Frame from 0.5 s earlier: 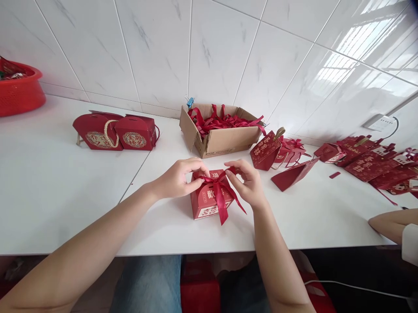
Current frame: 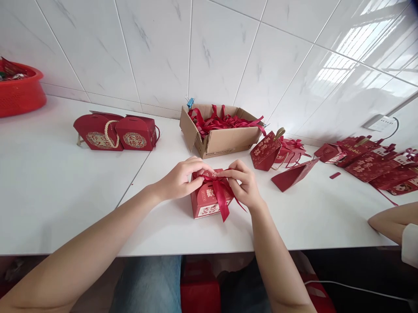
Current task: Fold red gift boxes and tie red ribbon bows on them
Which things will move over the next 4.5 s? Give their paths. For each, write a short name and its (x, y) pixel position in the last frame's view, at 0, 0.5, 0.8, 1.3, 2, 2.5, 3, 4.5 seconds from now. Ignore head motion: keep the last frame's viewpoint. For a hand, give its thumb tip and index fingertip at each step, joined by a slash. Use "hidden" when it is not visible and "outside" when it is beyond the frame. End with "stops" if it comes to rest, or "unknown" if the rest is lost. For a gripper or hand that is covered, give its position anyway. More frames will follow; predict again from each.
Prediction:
left hand: (202, 177)/(213, 176) (201, 179)/(210, 175) (203, 179)/(211, 169) (202, 176)/(210, 167) (201, 167)/(203, 162) (211, 177)/(213, 168) (207, 169)/(205, 171) (207, 171)/(208, 172)
right hand: (230, 175)/(216, 176) (231, 176)/(214, 180) (232, 174)/(215, 177) (232, 174)/(216, 176) (231, 171)/(224, 166) (233, 160)/(231, 160) (221, 169)/(223, 158) (214, 178)/(215, 179)

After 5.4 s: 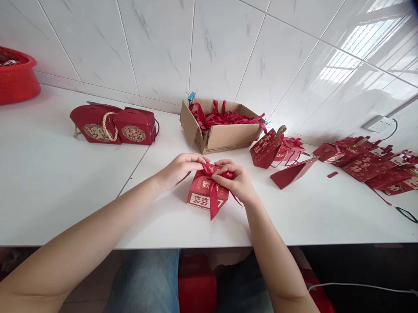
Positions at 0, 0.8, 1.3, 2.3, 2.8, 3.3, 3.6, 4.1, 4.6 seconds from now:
red gift box with ribbon bow: (207, 189) (206, 189) (205, 188) (205, 194) (198, 183) (194, 180) stops
left hand: (206, 167)/(208, 171) (202, 168)/(199, 176) (209, 157)/(207, 169) (213, 172)/(213, 176) (208, 164)/(202, 169) (204, 160)/(197, 167) stops
right hand: (213, 176)/(214, 177) (211, 179)/(212, 179) (229, 165)/(232, 175) (221, 162)/(227, 170) (229, 169)/(224, 161) (218, 180)/(208, 176) (218, 180)/(208, 182) (213, 189)/(209, 177) (202, 189)/(192, 192)

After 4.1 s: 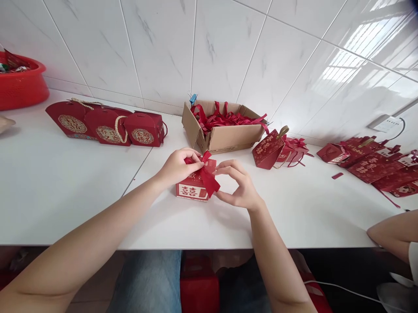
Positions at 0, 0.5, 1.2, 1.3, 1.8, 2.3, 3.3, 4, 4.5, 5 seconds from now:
red gift box with ribbon bow: (195, 181) (195, 181) (196, 182) (196, 180) (199, 179) (225, 162) (211, 167) (239, 160) (261, 151) (261, 151)
red gift box with gold emblem and red cord handle: (144, 130) (144, 130) (144, 130) (144, 130) (144, 130) (144, 130) (144, 130) (144, 130) (144, 130) (157, 128)
left hand: (206, 163)/(200, 169) (204, 164)/(200, 169) (206, 165)/(200, 170) (205, 165)/(200, 170) (193, 143)/(195, 148) (198, 156)/(190, 153) (207, 156)/(204, 151) (199, 156)/(203, 146) (195, 163)/(191, 140) (164, 139)/(136, 123)
right hand: (215, 190)/(210, 178) (204, 191)/(194, 193) (207, 191)/(199, 194) (210, 190)/(200, 194) (203, 199)/(224, 149) (219, 176)/(255, 143) (226, 172)/(227, 175) (230, 164)/(259, 150) (239, 166)/(242, 169) (229, 173)/(227, 172)

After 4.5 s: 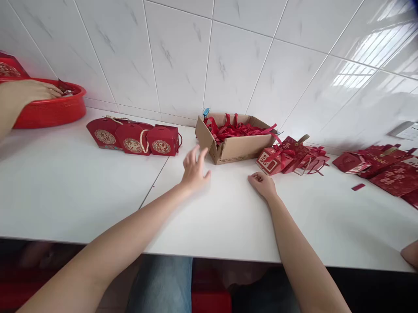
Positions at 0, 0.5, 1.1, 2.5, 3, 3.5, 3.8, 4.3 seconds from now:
red gift box with gold emblem and red cord handle: (163, 141) (175, 138) (175, 139) (178, 146) (179, 145) (193, 169) (213, 178) (218, 181)
left hand: (208, 171)/(204, 149) (179, 148)/(156, 134) (168, 142)/(166, 141) (164, 138)/(163, 139) (187, 151)/(162, 129) (195, 177)/(176, 145) (218, 192)/(201, 164) (215, 171)/(221, 163)
right hand: (250, 175)/(253, 177) (240, 181)/(238, 180) (241, 181)/(238, 180) (234, 113)/(235, 115) unknown

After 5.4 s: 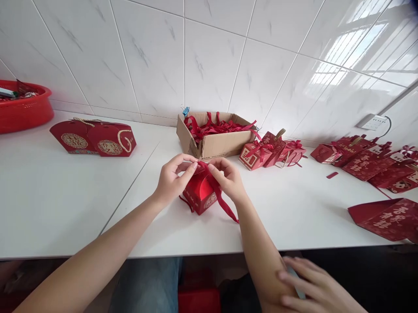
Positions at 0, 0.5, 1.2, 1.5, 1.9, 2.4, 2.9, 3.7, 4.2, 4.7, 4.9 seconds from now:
red gift box with gold emblem and red cord handle: (201, 190) (204, 190) (204, 196) (203, 197) (204, 197) (200, 204) stops
long red satin ribbon: (218, 191) (221, 200) (216, 191) (215, 192) (217, 193) (216, 196) (216, 198) (205, 178) (192, 218) (173, 198) (175, 195)
left hand: (198, 165)/(198, 165) (200, 172)/(203, 167) (194, 166)/(195, 166) (194, 167)/(196, 168) (199, 170)/(199, 166) (199, 165)/(196, 177) (198, 167)/(196, 173) (201, 104)/(199, 107) (185, 217)/(177, 212) (156, 214)/(154, 218) (139, 206)/(141, 204)
right hand: (210, 165)/(208, 168) (207, 169)/(209, 172) (208, 169)/(211, 175) (207, 169)/(211, 175) (206, 170)/(209, 175) (201, 174)/(203, 178) (202, 175)/(205, 173) (208, 206)/(211, 195) (226, 182)/(223, 200) (219, 190)/(214, 193) (224, 190)/(225, 190)

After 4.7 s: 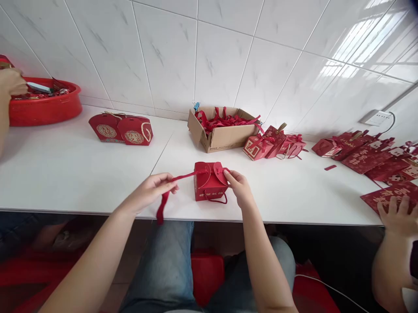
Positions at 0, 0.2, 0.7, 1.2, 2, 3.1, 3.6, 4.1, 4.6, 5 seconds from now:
long red satin ribbon: (191, 175) (192, 172) (195, 164) (200, 160) (225, 125) (231, 136) (225, 132) (222, 145) (220, 166) (219, 165)
left hand: (180, 184)/(177, 189) (168, 177)/(167, 177) (146, 149)/(147, 143) (145, 122)/(145, 120) (233, 100)/(241, 78) (223, 148)/(222, 152) (230, 112)/(234, 124) (209, 131)/(204, 141) (191, 154)/(186, 151) (218, 168)/(219, 162)
right hand: (226, 171)/(221, 174) (230, 170)/(230, 171) (248, 150)/(250, 155) (250, 140)/(252, 148) (222, 119)/(218, 125) (232, 115)/(224, 120) (232, 124)/(224, 133) (253, 151)/(247, 160) (269, 176)/(270, 174) (223, 174)/(225, 160)

